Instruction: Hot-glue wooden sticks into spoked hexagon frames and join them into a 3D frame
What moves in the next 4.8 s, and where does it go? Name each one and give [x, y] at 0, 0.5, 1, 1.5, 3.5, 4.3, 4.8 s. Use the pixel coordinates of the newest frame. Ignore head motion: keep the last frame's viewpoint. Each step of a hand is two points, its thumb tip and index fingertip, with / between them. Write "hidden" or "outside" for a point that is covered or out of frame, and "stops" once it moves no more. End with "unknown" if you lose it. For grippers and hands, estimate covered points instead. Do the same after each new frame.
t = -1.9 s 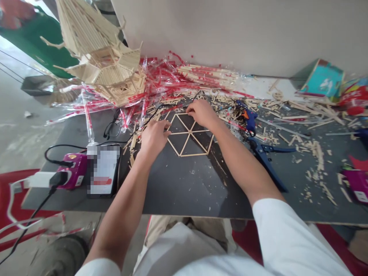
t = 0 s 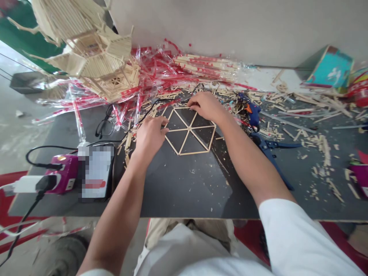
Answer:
blue hot glue gun: [252, 112] [252, 112] [252, 112] [252, 112] hidden [195, 92] [193, 92]

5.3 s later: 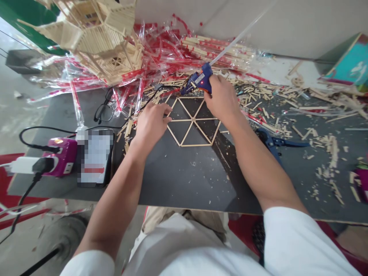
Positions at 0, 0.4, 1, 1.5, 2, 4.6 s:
blue hot glue gun: [201, 80] [203, 78] [202, 79] [207, 74] [229, 70] [267, 56]
right hand: [201, 90]/[201, 82] [200, 91]/[203, 80] [201, 88]/[203, 82] [205, 86]/[206, 78] [217, 82]/[228, 76] [249, 78]/[256, 73]

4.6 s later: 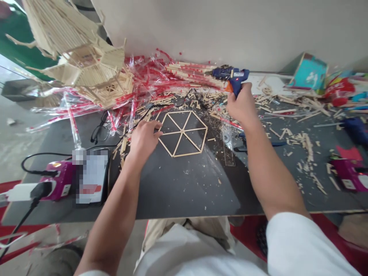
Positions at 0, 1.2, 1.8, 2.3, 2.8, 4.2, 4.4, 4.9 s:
blue hot glue gun: [233, 77] [235, 98] [239, 92] [229, 93] [214, 103] [216, 104] [216, 104] [223, 99]
right hand: [225, 93]/[229, 88] [232, 110]/[240, 103] [232, 105]/[238, 101] [219, 107]/[227, 100] [214, 116]/[216, 110] [217, 117]/[218, 110] [218, 118]/[218, 111] [212, 111]/[224, 105]

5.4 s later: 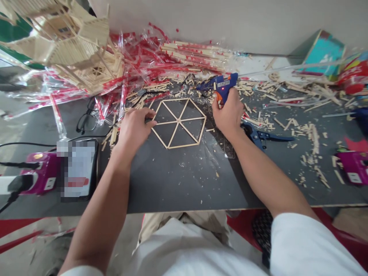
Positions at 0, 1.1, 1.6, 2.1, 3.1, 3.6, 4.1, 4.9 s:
blue hot glue gun: [221, 84] [215, 90] [215, 90] [216, 90] [183, 83] [188, 81] [184, 84] [181, 87]
right hand: [216, 101]/[222, 90] [216, 105]/[219, 92] [216, 105]/[219, 91] [218, 105]/[220, 92] [192, 98]/[191, 86] [184, 101]/[194, 86] [193, 100]/[192, 87] [192, 101]/[187, 89]

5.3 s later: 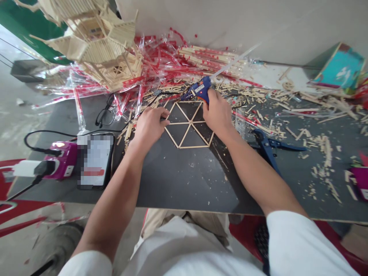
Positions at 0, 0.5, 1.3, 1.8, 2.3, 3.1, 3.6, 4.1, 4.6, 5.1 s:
blue hot glue gun: [199, 90] [200, 89] [215, 84] [219, 80] [235, 95] [235, 95] [235, 95] [235, 95] [238, 90] [223, 83]
right hand: [206, 104]/[203, 91] [205, 101]/[205, 89] [206, 101]/[218, 89] [212, 97]/[223, 87] [202, 95]/[200, 98] [183, 100]/[183, 103] [185, 100]/[183, 104] [221, 78]/[223, 82] [233, 103]/[238, 102] unknown

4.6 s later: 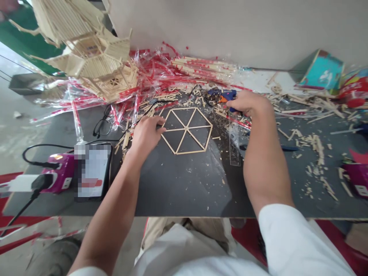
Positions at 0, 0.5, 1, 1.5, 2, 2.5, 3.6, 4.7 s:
blue hot glue gun: [228, 97] [214, 91] [196, 85] [191, 90] [189, 92] [189, 92] [262, 113] [261, 120]

